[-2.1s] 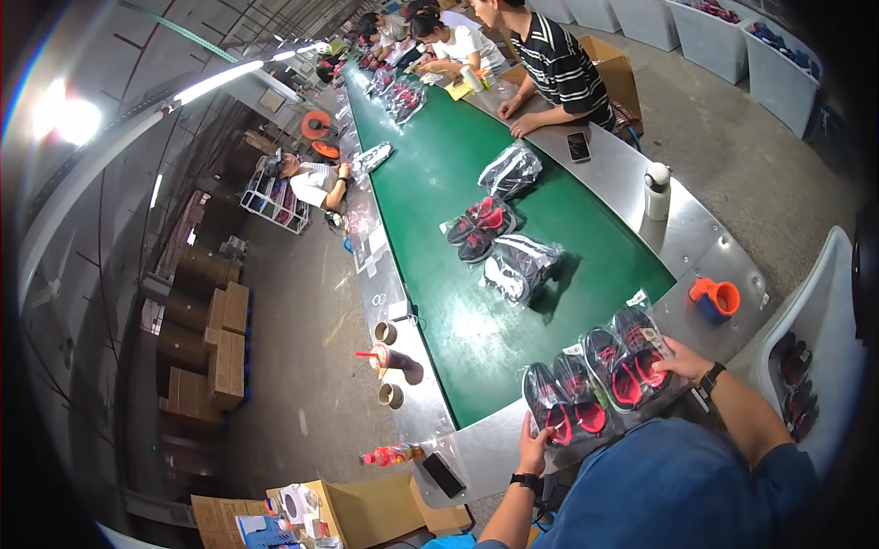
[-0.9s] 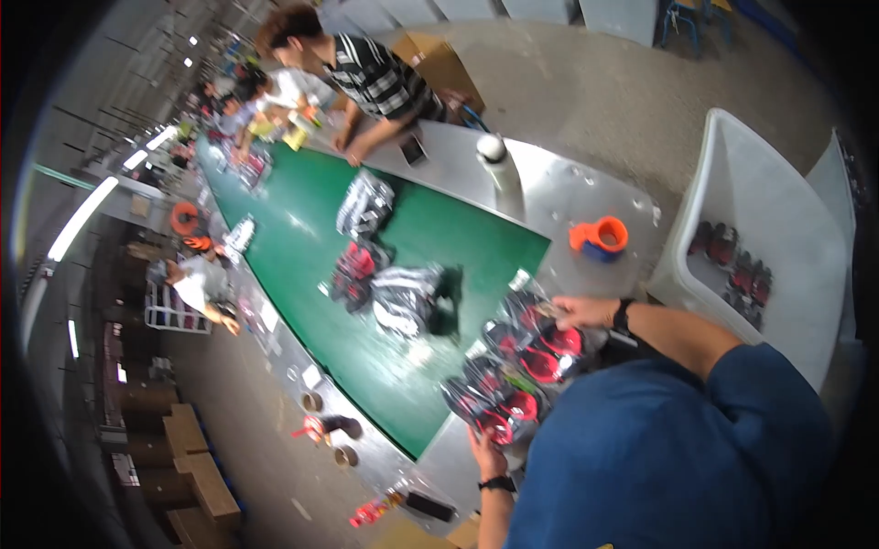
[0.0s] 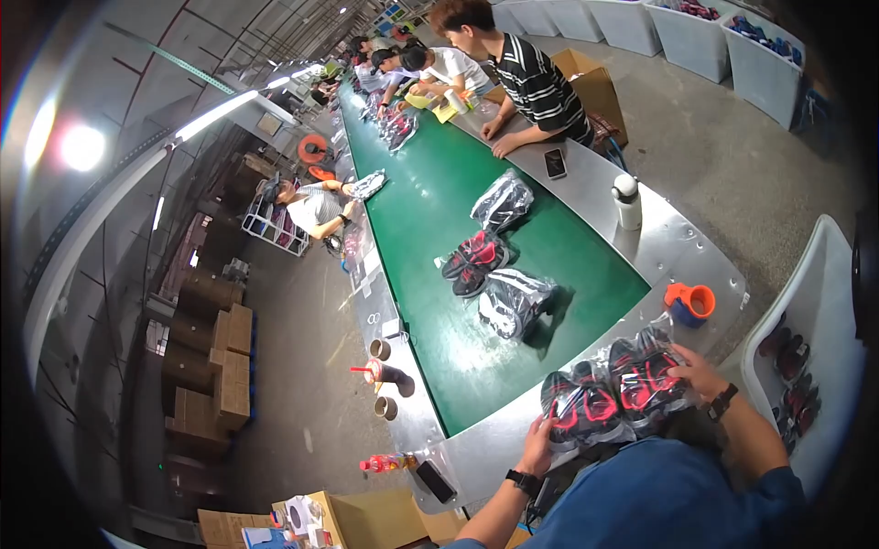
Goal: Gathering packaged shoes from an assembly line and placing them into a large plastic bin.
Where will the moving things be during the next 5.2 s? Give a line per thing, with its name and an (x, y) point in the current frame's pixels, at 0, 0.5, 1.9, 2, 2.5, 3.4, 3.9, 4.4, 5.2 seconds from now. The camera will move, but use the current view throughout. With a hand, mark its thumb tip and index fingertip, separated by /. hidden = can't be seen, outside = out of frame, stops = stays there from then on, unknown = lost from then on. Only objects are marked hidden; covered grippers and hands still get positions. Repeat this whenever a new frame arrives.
bagged pair of black and red sneakers: (581, 405) (636, 400) hidden hidden hidden hidden hidden hidden hidden
bagged pair of black and red sneakers: (647, 373) (715, 410) hidden hidden hidden hidden hidden hidden hidden
left hand: (553, 420)/(557, 413) (681, 394)/(685, 397) (575, 438)/(575, 430) (571, 437)/(571, 429) (566, 421)/(563, 414) (631, 433)/(627, 427) (656, 440)/(649, 436) (632, 455)/(628, 451) (602, 456)/(595, 449)
right hand: (669, 372)/(662, 345) (780, 413)/(780, 394) (702, 357)/(704, 346) (696, 355)/(698, 345) (723, 369)/(726, 365) (766, 448)/(778, 427) (837, 373)/(841, 356) unknown

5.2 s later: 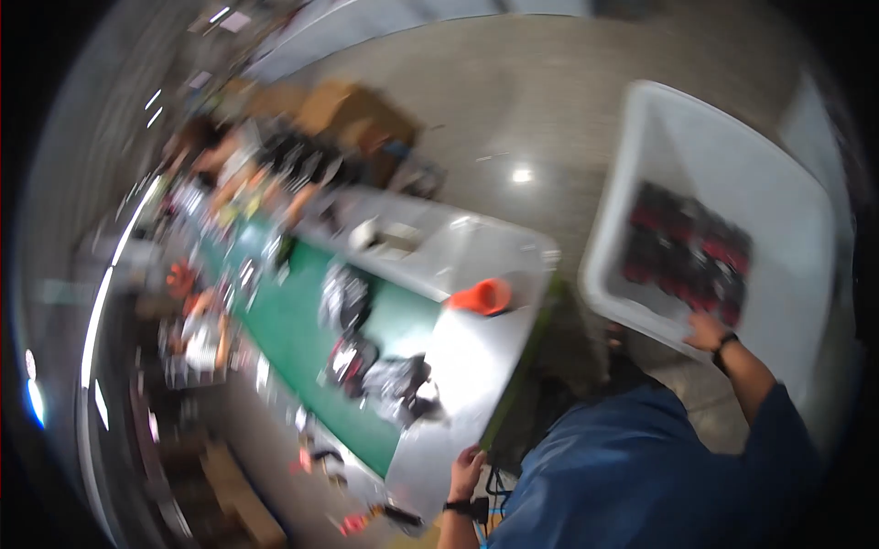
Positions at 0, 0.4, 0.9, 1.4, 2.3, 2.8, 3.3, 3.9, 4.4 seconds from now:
bagged pair of black and red sneakers: (398, 388) (408, 387) (413, 384) (413, 413) (409, 394) (464, 386) (656, 331) (763, 254) hidden
left hand: (483, 453)/(480, 446) (410, 421)/(404, 426) (411, 403)/(410, 410) (402, 443)/(422, 425) (391, 403)/(405, 388) (417, 394)/(438, 372) (556, 338)/(553, 328) (537, 406)/(531, 395) (508, 434)/(502, 425)
right hand: (685, 341)/(691, 327) (493, 347)/(490, 332) (414, 364)/(425, 350) (408, 395)/(410, 384) (412, 390)/(407, 382) (500, 347)/(494, 323) (687, 333)/(683, 317) (744, 296)/(742, 300) (708, 299)/(704, 302)

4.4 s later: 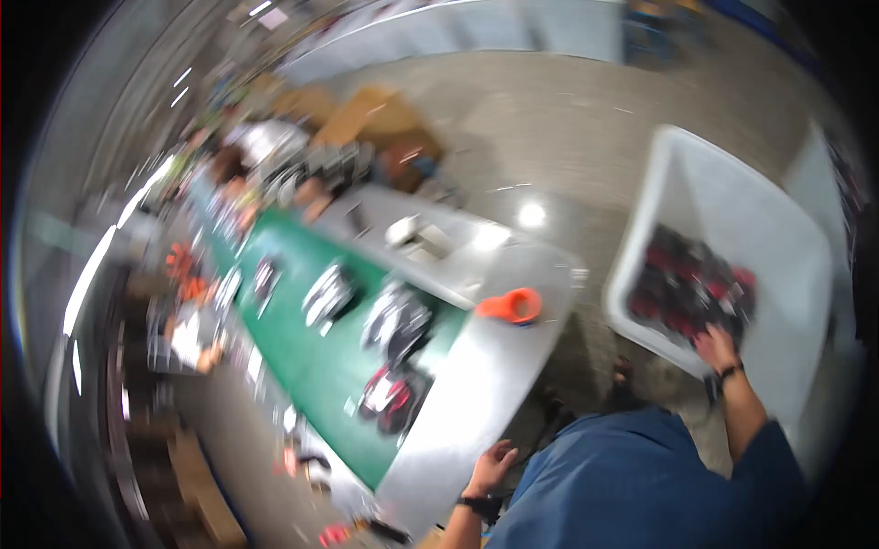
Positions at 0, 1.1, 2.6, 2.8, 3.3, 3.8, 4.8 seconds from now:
bagged pair of black and red sneakers: (393, 398) (361, 395) (399, 432) (394, 427) (402, 427) (401, 437) (420, 452)
bagged pair of black and red sneakers: (397, 320) (389, 332) (426, 388) (423, 390) (431, 391) (433, 384) (437, 394)
left hand: (514, 450)/(507, 441) (381, 402)/(382, 415) (410, 446)/(406, 436) (396, 440)/(405, 431) (396, 438)/(410, 429) (397, 456)/(410, 443) (422, 468)/(414, 457)
right hand: (712, 321)/(708, 326) (412, 304)/(442, 295) (447, 383)/(462, 345) (435, 368)/(449, 364) (443, 363)/(451, 369) (454, 366)/(455, 368) (463, 378)/(452, 338)

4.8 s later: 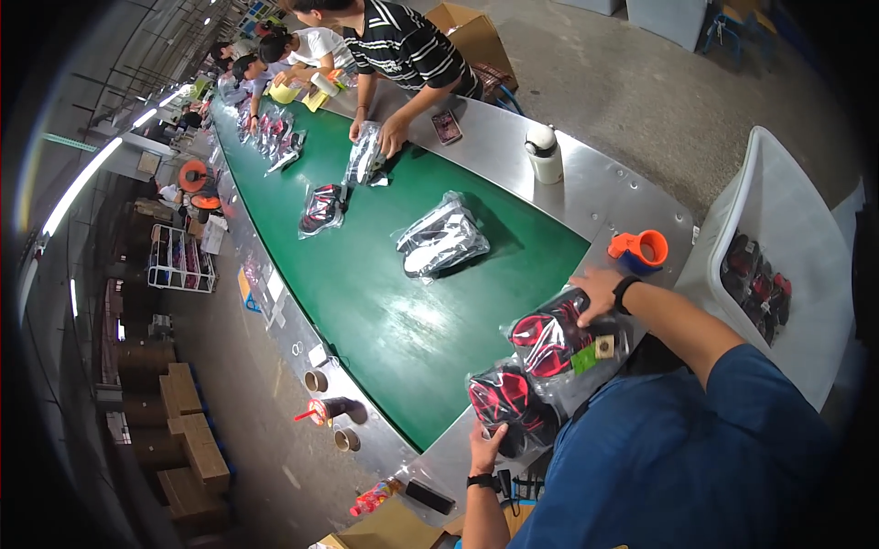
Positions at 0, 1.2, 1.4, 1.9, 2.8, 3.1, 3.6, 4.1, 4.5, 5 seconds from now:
bagged pair of black and red sneakers: (511, 408) (650, 304) (678, 311) (745, 258) (753, 255) stops
bagged pair of black and red sneakers: (563, 339) (724, 312) (742, 332) (780, 299) (768, 280) stops
bagged pair of black and red sneakers: (442, 239) (442, 239) (442, 239) (442, 239) (442, 239) (442, 239) (489, 274) (511, 274) (523, 296) (530, 359)
left hand: (508, 427)/(496, 414) (720, 298)/(715, 291) (748, 288)/(746, 287) (796, 248)/(774, 231) (576, 438)/(574, 435) (550, 486)/(551, 486) (510, 313)/(492, 292) (494, 283)/(470, 246) (504, 304)/(475, 291) (502, 402)/(495, 382)
right hand: (585, 324)/(572, 279) (795, 323)/(789, 319) (803, 335)/(798, 336) (827, 307)/(824, 327) (758, 281)/(757, 285) (732, 281)/(733, 278) (714, 292)/(714, 284) (730, 318)/(730, 311) (706, 328)/(706, 322) (689, 330)/(689, 326)

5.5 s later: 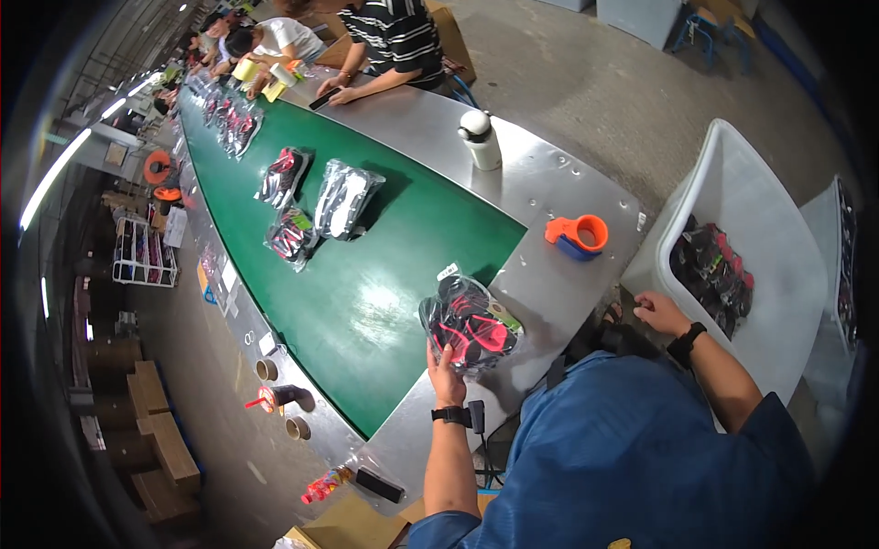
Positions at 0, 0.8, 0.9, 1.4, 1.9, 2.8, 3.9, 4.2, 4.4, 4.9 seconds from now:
bagged pair of black and red sneakers: (470, 324) (602, 300) (615, 307) (644, 302) (672, 302) (724, 238) hidden hidden hidden hidden
bagged pair of black and red sneakers: (345, 198) (345, 198) (345, 198) (345, 198) (345, 198) (345, 198) (345, 198) (386, 219) (387, 224) (437, 283)
left hand: (449, 346)/(438, 332) (605, 290)/(598, 271) (626, 293)/(612, 273) (666, 286)/(642, 261) (708, 300)/(699, 251) (625, 361)/(615, 344) (431, 332)/(418, 321) (395, 239)/(375, 227) (399, 229)/(377, 220) (426, 299)/(442, 283)
right hand: (638, 312)/(638, 303) (680, 307)/(668, 274) (691, 314)/(679, 280) (731, 304)/(720, 276) (765, 256)/(743, 243) (761, 259)/(753, 262) (687, 294)/(689, 297) (696, 302)/(696, 303) (702, 322)/(702, 321) (674, 300)/(677, 289)

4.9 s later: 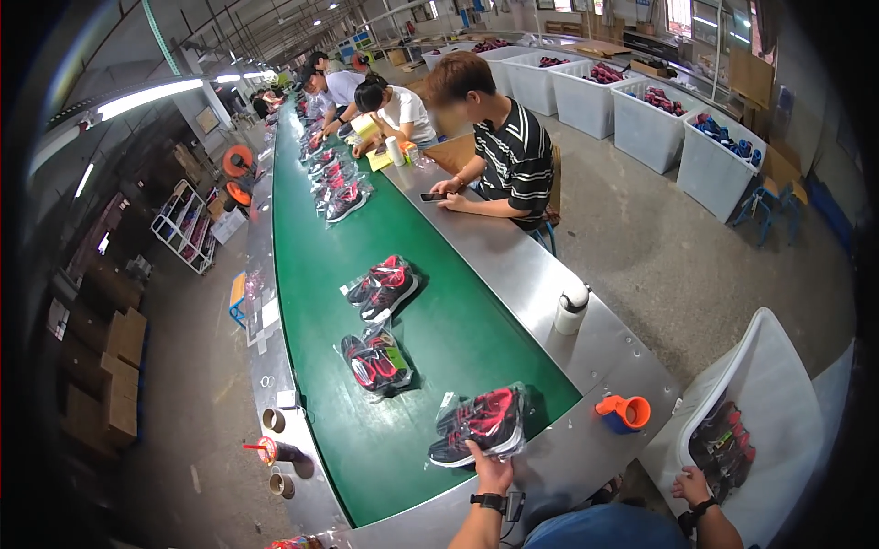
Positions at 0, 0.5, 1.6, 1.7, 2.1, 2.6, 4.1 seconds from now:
bagged pair of black and red sneakers: (481, 425) (488, 430) (722, 503) (736, 505) (762, 499) (750, 449) hidden
bagged pair of black and red sneakers: (376, 361) (376, 361) (376, 361) (376, 361) (376, 361) (376, 361) (399, 413)
left hand: (471, 439)/(488, 428) (443, 443)/(469, 427) (679, 505)/(665, 491) (707, 503)/(689, 493) (690, 496)/(684, 484) outside/(603, 544) (381, 425)/(375, 436)
right hand: (680, 477)/(684, 467) (677, 476)/(679, 466) (728, 494)/(722, 463) (736, 499)/(730, 481) (759, 508)/(753, 505) (739, 469)/(730, 474) (707, 496)/(706, 495)

